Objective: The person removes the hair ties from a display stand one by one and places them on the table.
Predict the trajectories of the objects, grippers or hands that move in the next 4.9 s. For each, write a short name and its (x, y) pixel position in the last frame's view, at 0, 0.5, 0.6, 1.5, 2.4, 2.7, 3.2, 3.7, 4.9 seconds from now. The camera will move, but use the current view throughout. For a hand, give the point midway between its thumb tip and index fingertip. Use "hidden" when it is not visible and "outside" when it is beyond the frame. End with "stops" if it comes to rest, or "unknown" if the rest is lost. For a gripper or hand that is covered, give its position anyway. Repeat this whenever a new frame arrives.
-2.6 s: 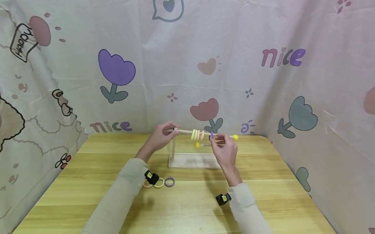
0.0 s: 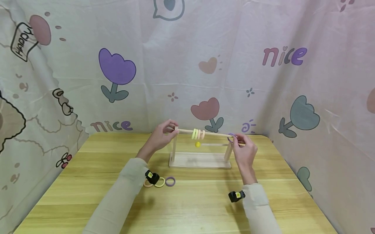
purple hair tie: (231, 138) (235, 138) (235, 138) (242, 138) (226, 147) (218, 151) (208, 155) (200, 159) (191, 169)
right hand: (233, 136) (237, 136) (237, 136) (244, 135) (227, 144) (218, 149) (207, 152) (198, 157) (186, 167)

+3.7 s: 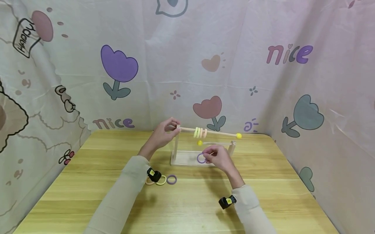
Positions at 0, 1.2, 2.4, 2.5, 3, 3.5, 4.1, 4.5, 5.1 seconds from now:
purple hair tie: (202, 158) (192, 168) (187, 173) (186, 173) (185, 175) (183, 176) stops
right hand: (200, 156) (188, 166) (184, 171) (184, 171) (181, 173) (180, 174) stops

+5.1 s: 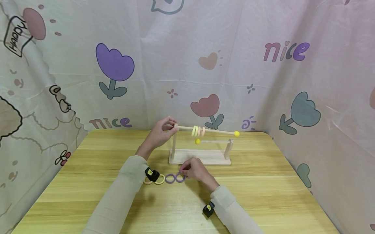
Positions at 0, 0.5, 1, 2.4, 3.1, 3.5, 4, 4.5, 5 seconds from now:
peach hair tie: (203, 131) (203, 131) (203, 131) (204, 131) (206, 132) (211, 132) (217, 133) (224, 134) (229, 134)
right hand: (176, 175) (180, 167) (188, 155) (201, 133) (206, 132) (212, 132) (219, 132) (225, 133) (231, 134)

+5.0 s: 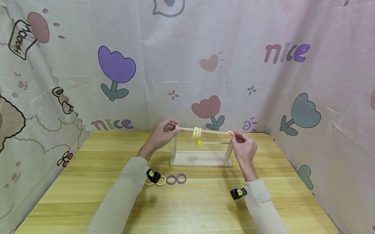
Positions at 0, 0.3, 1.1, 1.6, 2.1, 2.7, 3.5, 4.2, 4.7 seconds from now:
peach hair tie: (230, 135) (233, 135) (238, 135) (242, 138) (240, 143) (227, 147) (222, 150) (217, 154) (212, 157)
right hand: (232, 135) (234, 134) (240, 134) (244, 136) (242, 142) (228, 146) (223, 149) (217, 153) (212, 156)

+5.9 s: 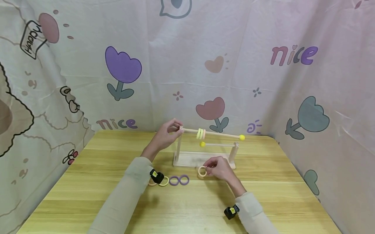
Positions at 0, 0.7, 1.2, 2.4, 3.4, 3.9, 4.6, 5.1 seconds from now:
peach hair tie: (203, 171) (197, 176) (195, 177) stops
right hand: (202, 170) (196, 175) (193, 177) (193, 178) (200, 158) (206, 143) (200, 138) (198, 138)

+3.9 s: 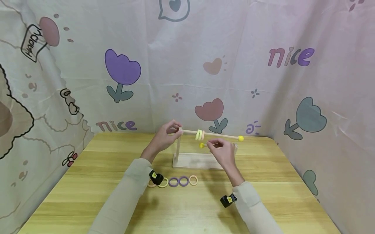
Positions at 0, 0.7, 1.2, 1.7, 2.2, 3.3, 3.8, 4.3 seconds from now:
peach hair tie: (203, 135) (203, 135) (203, 135) (205, 135) (206, 136) (219, 137) (227, 138) (234, 138)
right hand: (205, 144) (199, 139) (197, 138) (200, 140) (204, 139) (219, 138) (227, 139) (234, 141)

